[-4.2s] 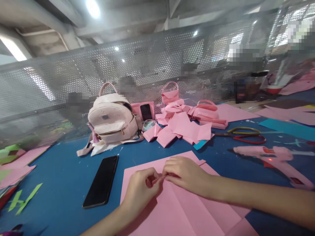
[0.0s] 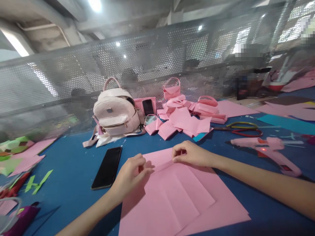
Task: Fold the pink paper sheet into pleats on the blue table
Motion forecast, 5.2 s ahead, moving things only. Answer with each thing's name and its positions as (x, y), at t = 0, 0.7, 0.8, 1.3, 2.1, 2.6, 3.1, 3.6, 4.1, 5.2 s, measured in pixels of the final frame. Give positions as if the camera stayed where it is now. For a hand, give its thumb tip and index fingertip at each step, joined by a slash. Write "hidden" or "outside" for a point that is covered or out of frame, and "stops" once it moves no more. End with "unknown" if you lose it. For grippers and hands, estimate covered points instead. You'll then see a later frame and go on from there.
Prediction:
small creased pink paper sheet: (176, 194) (169, 200) (177, 200) (176, 180) (168, 180) (164, 176) (165, 176) (184, 197) (181, 201) (181, 204)
left hand: (152, 165)/(142, 175) (133, 182)/(125, 195) (135, 183)/(128, 195) (150, 169)/(148, 165) (143, 167)/(145, 163) (136, 163)/(138, 157) (135, 163)/(138, 158) (154, 174)/(154, 179) (156, 176)/(162, 179) (158, 186)/(160, 185)
right hand: (175, 159)/(175, 161) (187, 148)/(182, 144) (183, 157)/(176, 149) (177, 154)/(173, 150) (177, 155)/(176, 151) (178, 155)/(176, 149) (178, 153)/(176, 149) (170, 168)/(169, 169) (165, 176)/(168, 177) (168, 181)/(167, 178)

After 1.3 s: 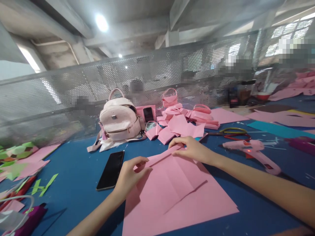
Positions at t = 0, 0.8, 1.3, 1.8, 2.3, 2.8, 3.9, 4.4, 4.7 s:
small creased pink paper sheet: (173, 176) (166, 177) (163, 174) (164, 174) (180, 191) (178, 196) (178, 197) stops
left hand: (151, 167)/(149, 164) (144, 166)/(146, 162) (138, 162)/(140, 157) (138, 163)/(140, 158) (154, 173)/(154, 177) (156, 174)/(161, 178) (157, 182)/(159, 183) stops
right hand: (173, 154)/(170, 150) (174, 156)/(173, 152) (175, 155)/(173, 151) (175, 154)/(173, 151) (168, 167)/(167, 168) (164, 174)/(167, 175) (167, 177)/(165, 176) (173, 189)/(161, 173) (174, 184)/(164, 170)

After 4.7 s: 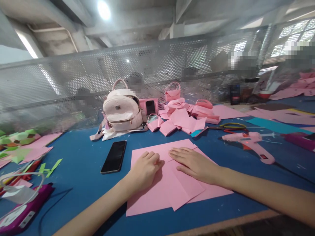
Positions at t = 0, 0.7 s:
small creased pink paper sheet: (177, 180) (177, 172)
left hand: (159, 165)/(163, 165) (156, 155)/(160, 157)
right hand: (176, 168)/(167, 156) (165, 152)/(166, 155)

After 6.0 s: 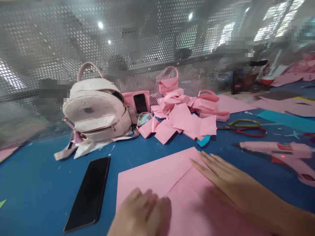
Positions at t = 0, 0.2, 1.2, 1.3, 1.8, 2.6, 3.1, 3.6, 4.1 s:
small creased pink paper sheet: (197, 206) (203, 217) (183, 230) (181, 221) (192, 193) (187, 193) (189, 211) (183, 216) (147, 184)
right hand: (207, 184)/(193, 162) (194, 171)/(185, 168) (162, 188)/(165, 186) (168, 174)/(171, 174) (174, 127)/(177, 129) (153, 131)/(144, 131) (139, 150)/(128, 152) (133, 166)/(120, 170) (143, 192)/(121, 169)

